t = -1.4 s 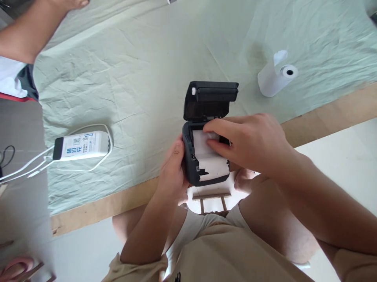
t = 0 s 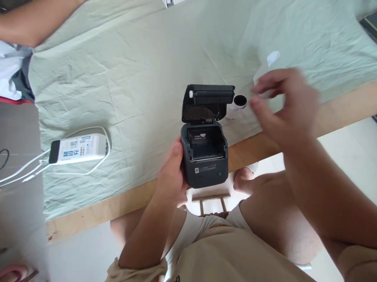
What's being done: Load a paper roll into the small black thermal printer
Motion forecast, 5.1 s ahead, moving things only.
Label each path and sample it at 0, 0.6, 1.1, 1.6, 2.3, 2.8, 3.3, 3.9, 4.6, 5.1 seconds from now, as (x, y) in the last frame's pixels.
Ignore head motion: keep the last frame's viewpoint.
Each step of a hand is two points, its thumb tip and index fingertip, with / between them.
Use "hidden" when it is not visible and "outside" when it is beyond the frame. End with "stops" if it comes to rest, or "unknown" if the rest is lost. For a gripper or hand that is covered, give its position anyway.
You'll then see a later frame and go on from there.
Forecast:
small black thermal printer: (204, 143) (205, 143) (205, 142) (205, 143) (203, 141) (203, 144) (202, 150) (202, 150) (205, 142) (204, 142)
thick paper roll with narrow core: (267, 78) (273, 85) (274, 85) (253, 113) (206, 151) (206, 150) hidden hidden (205, 147) (280, 92)
left hand: (181, 135)/(194, 141) (180, 136)/(190, 143) (180, 134)/(192, 139) (192, 140)/(195, 137) (195, 145)/(194, 139) (211, 160)/(191, 137) (197, 143)/(191, 133) (178, 132)/(189, 144) (180, 135)/(190, 139) (190, 142)/(193, 136)
right hand: (248, 101)/(257, 83) (259, 97)/(269, 74) (261, 97)/(266, 73) (245, 126)/(249, 86) (212, 161)/(215, 171) (228, 135)/(232, 103) (212, 146)/(238, 145) (216, 149)/(240, 147) (212, 138)/(209, 139) (264, 94)/(264, 73)

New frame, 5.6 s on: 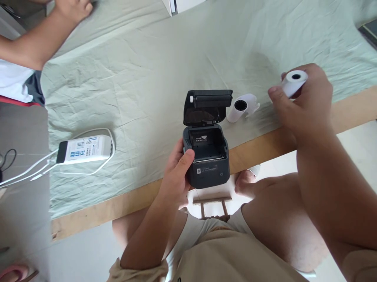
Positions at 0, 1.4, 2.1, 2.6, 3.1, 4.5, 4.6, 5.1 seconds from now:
small black thermal printer: (206, 144) (207, 145) (206, 144) (207, 144) (207, 145) (207, 144) (207, 144) (206, 153)
thin paper roll with wide black core: (237, 110) (240, 107) (206, 144) (206, 144) (206, 144) (209, 152) (209, 152) hidden
thick paper roll with narrow core: (292, 84) (274, 87) stops
left hand: (192, 143)/(196, 138) (192, 144)/(196, 139) (194, 143)/(195, 137) (193, 144)/(195, 136) (193, 143)/(196, 138) (211, 164)/(195, 137) (211, 164)/(197, 138) (210, 167)/(197, 138)
right hand: (265, 95)/(279, 81) (240, 118)/(235, 95) (215, 144)/(216, 150) (216, 145)/(217, 152) (215, 144)/(217, 151) (231, 140)/(239, 121) (229, 137)/(243, 98) (214, 155)/(210, 125)

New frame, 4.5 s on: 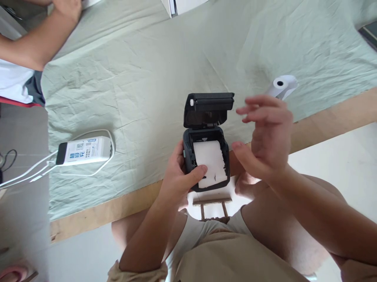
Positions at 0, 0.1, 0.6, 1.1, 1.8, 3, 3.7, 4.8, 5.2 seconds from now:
small black thermal printer: (206, 146) (206, 146) (206, 155) (205, 156) (205, 156) (205, 156) (206, 157) (206, 152) (208, 148)
left hand: (211, 166)/(194, 139) (211, 166)/(196, 140) (210, 169)/(196, 140) (202, 154)/(196, 140) (201, 153)/(197, 140) (202, 151)/(196, 140) (180, 139)/(192, 146) (184, 140)/(191, 143) (184, 139)/(196, 143)
right hand: (231, 142)/(238, 123) (228, 139)/(242, 101) (213, 158)/(209, 127) (213, 159)/(206, 134) (214, 159)/(207, 135) (213, 158)/(206, 134) (213, 158)/(206, 134) (229, 121)/(230, 121) (212, 147)/(205, 142)

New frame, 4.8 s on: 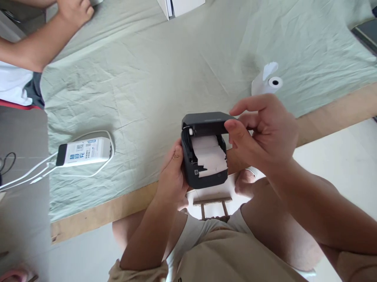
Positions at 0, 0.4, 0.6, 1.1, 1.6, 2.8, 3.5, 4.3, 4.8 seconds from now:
thin paper roll with wide black core: (207, 147) (207, 150) (215, 146) (252, 105) (240, 108) stops
thick paper roll with narrow core: (269, 87) (269, 87) (269, 87) (269, 87) (269, 87) (269, 87) (271, 90) (220, 140) (201, 155)
left hand: (182, 139)/(189, 142) (183, 138)/(194, 142) (181, 140)/(191, 141) (178, 139)/(189, 145) (178, 137)/(191, 137) (176, 138)/(191, 140) (179, 136)/(191, 142) (195, 147)/(195, 139) (194, 149)/(195, 141)
right hand: (225, 120)/(226, 120) (210, 146)/(203, 141) (222, 143)/(205, 130) (230, 107)/(247, 112) (238, 116)/(232, 104) (262, 98)/(266, 78) (261, 101)/(265, 78) (226, 138)/(222, 126) (218, 153)/(219, 162)

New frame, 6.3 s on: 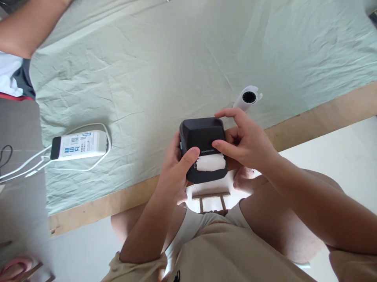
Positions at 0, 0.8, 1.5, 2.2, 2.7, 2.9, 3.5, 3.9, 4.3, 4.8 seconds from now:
small black thermal printer: (203, 148) (205, 150) (205, 150) (204, 150) (205, 150) (205, 150) (204, 149) (206, 148) (205, 139) (206, 139)
thick paper roll with narrow core: hidden hidden hidden hidden hidden hidden hidden hidden (204, 143) (315, 61)
left hand: (200, 142)/(193, 130) (199, 144)/(194, 130) (201, 143)/(195, 132) (193, 141)/(193, 130) (178, 134)/(192, 138) (178, 133)/(192, 138) (182, 131)/(191, 136) (185, 131)/(191, 139) (182, 130)/(192, 135) (179, 132)/(194, 133)
right hand: (210, 143)/(212, 121) (214, 145)/(213, 122) (215, 145)/(213, 122) (215, 144)/(212, 122) (215, 145)/(211, 123) (214, 145)/(211, 123) (213, 153)/(212, 122) (213, 148)/(216, 117) (211, 135)/(210, 135) (315, 40)/(278, 51)

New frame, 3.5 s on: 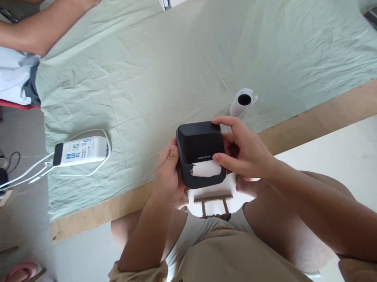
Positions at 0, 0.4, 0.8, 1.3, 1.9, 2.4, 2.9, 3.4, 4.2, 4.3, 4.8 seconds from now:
small black thermal printer: (201, 153) (203, 152) (202, 143) stops
thin paper roll with wide black core: (241, 104) (241, 104) (241, 104) (241, 104) (241, 104) (236, 108) (240, 108) (252, 94) (202, 140) (202, 142) (201, 150)
thick paper roll with narrow core: hidden hidden (202, 146) (307, 63) (276, 82) stops
left hand: (178, 135)/(188, 140) (181, 135)/(188, 143) (179, 135)/(189, 139) (175, 136)/(191, 137) (175, 133)/(191, 138) (176, 134)/(191, 138) (176, 135)/(192, 136) (192, 142)/(193, 141) (191, 142)/(193, 137) (190, 142)/(193, 137) (193, 144)/(193, 143)
right hand: (210, 157)/(209, 126) (209, 152)/(212, 120) (207, 138)/(207, 138) (304, 43)/(270, 54) (263, 91)/(272, 69) (233, 118)/(228, 100) (236, 118)/(229, 94) (236, 114)/(252, 81) (211, 139)/(206, 144) (213, 139)/(206, 144) (205, 160)/(208, 168)

